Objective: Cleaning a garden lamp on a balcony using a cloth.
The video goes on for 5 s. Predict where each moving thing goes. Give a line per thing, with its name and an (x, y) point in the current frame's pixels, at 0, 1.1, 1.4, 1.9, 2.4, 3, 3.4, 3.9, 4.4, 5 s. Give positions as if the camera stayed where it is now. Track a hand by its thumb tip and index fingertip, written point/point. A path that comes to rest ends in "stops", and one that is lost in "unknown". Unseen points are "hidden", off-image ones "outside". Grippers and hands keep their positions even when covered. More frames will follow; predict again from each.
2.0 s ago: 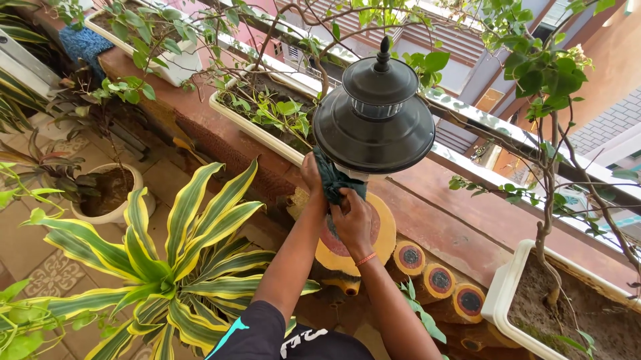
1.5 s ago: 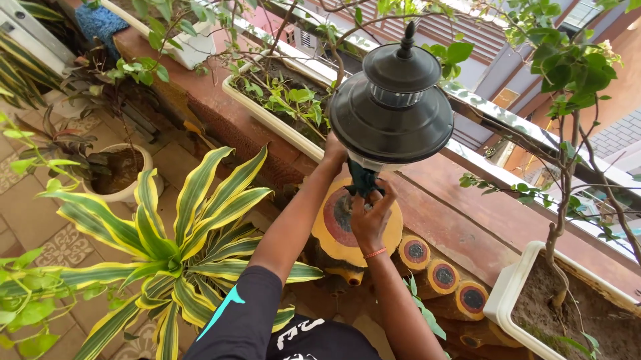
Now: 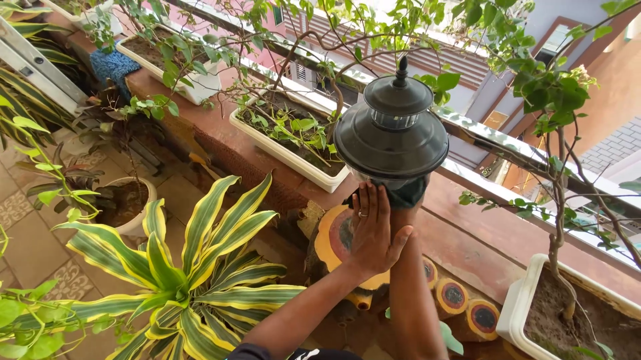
dark green cloth: (406, 192) (386, 184) (402, 117) (396, 131) (388, 135) (410, 159) (404, 72) (444, 83) (406, 66) (357, 274)
left hand: (411, 229)/(380, 187) (337, 167)/(341, 150) (352, 105)/(320, 77) (374, 144)/(358, 103) (355, 112)/(369, 92) (375, 178)/(378, 158) (388, 89)/(387, 68) (380, 107)/(397, 91) (396, 65)/(394, 53) (338, 324)/(315, 294)
right hand: (419, 180)/(405, 167) (359, 201)/(364, 178) (385, 131)/(444, 96) (391, 143)/(413, 118) (355, 160)/(360, 145) (431, 170)/(434, 152) (409, 95)/(422, 74) (442, 116)/(472, 87) (411, 65)/(412, 65) (366, 263)/(366, 241)

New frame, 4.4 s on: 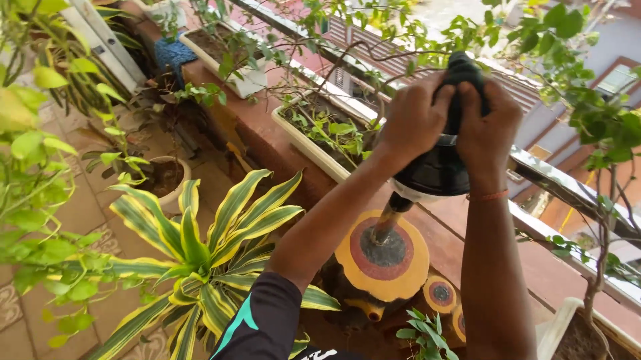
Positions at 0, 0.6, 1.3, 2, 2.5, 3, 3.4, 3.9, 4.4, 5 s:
dark green cloth: (461, 85) (384, 283) (234, 326) (112, 306) (175, 262) (37, 219) outside outside outside outside
left hand: (451, 82)/(451, 70) (359, 328)/(342, 294) outside/(93, 345) (30, 209)/outside (118, 149)/(109, 131) (40, 221)/(46, 205) outside outside outside outside
right hand: (467, 85)/(468, 85) (392, 274)/(396, 252) (224, 332)/(225, 306) (109, 320)/(96, 295) (179, 258)/(170, 241) unknown

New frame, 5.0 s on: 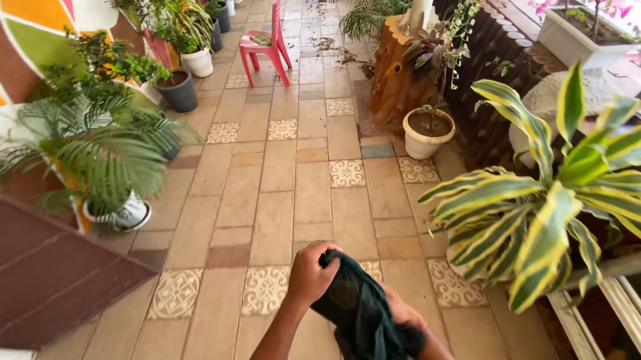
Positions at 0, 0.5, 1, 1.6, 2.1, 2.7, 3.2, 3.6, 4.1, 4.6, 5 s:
dark green cloth: (361, 310) (301, 134) (298, 86) (295, 45) (295, 6) outside outside outside outside outside outside
left hand: (337, 257)/(335, 248) (264, 136)/(265, 136) (282, 73)/(284, 76) (280, 49)/(279, 48) unknown
right hand: (366, 297)/(359, 281) (298, 125)/(287, 126) (311, 103)/(309, 104) (308, 37)/(305, 38) (303, 4)/(305, 4) outside outside outside outside outside outside

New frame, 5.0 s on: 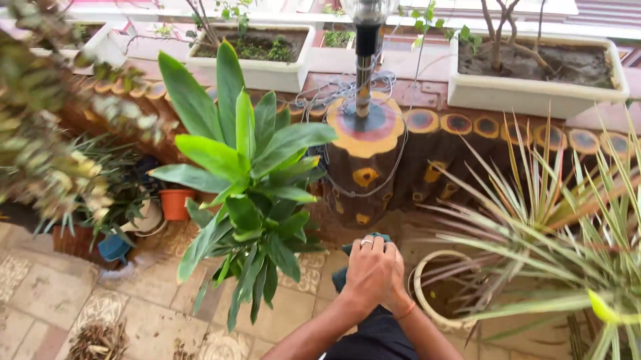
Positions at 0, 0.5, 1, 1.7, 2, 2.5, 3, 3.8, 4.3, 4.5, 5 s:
dark green cloth: (363, 250) (381, 149) (412, 79) (385, 42) (405, 46) (412, 17) (397, 54) (421, 11) (382, 70) (378, 42) (419, 3)
left hand: (387, 256)/(385, 246) (377, 136)/(379, 129) (381, 70)/(390, 48) outside outside outside outside outside outside outside outside
right hand: (373, 249)/(369, 242) (371, 160)/(370, 157) (421, 77)/(434, 66) (412, 0)/outside (417, 4)/outside (390, 16)/(408, 5) (399, 4)/outside (399, 10)/(403, 4) (372, 47)/(390, 38) (383, 27)/(400, 15) outside

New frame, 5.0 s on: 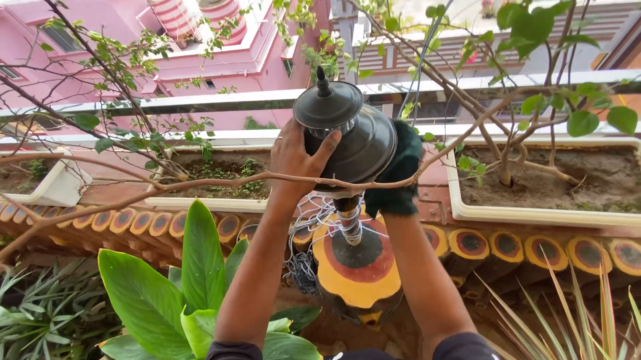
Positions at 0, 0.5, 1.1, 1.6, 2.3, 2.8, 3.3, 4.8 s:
dark green cloth: (399, 172) (361, 137) (351, 154) (355, 167) (363, 162) (356, 172) (348, 184) (365, 152)
left hand: (340, 138)/(311, 108) (330, 129)/(307, 104) (327, 133)/(303, 107) (320, 143)/(302, 110) (326, 142)/(295, 117) (327, 163)/(320, 172) (297, 143)/(302, 140) (315, 137)/(310, 114)
right hand: (400, 144)/(399, 123) (356, 112)/(350, 107) (346, 156)/(352, 144) (352, 138)/(357, 130) (364, 101)/(358, 107) unknown

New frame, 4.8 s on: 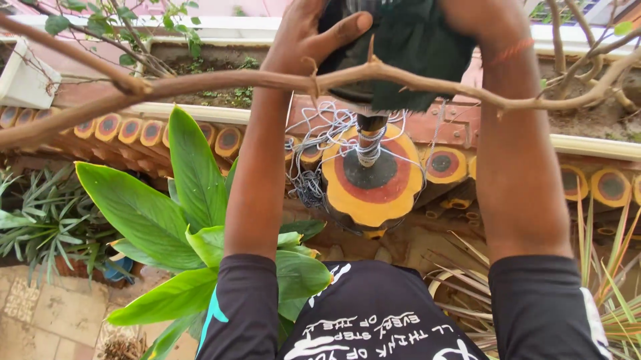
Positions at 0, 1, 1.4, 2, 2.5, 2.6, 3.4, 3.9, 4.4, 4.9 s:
dark green cloth: (416, 55) (427, 118) (433, 150) (361, 199) (358, 116) (358, 118) (333, 155) (364, 112) (340, 105) (327, 63)
left hand: (365, 26)/outside (414, 32)/outside unknown

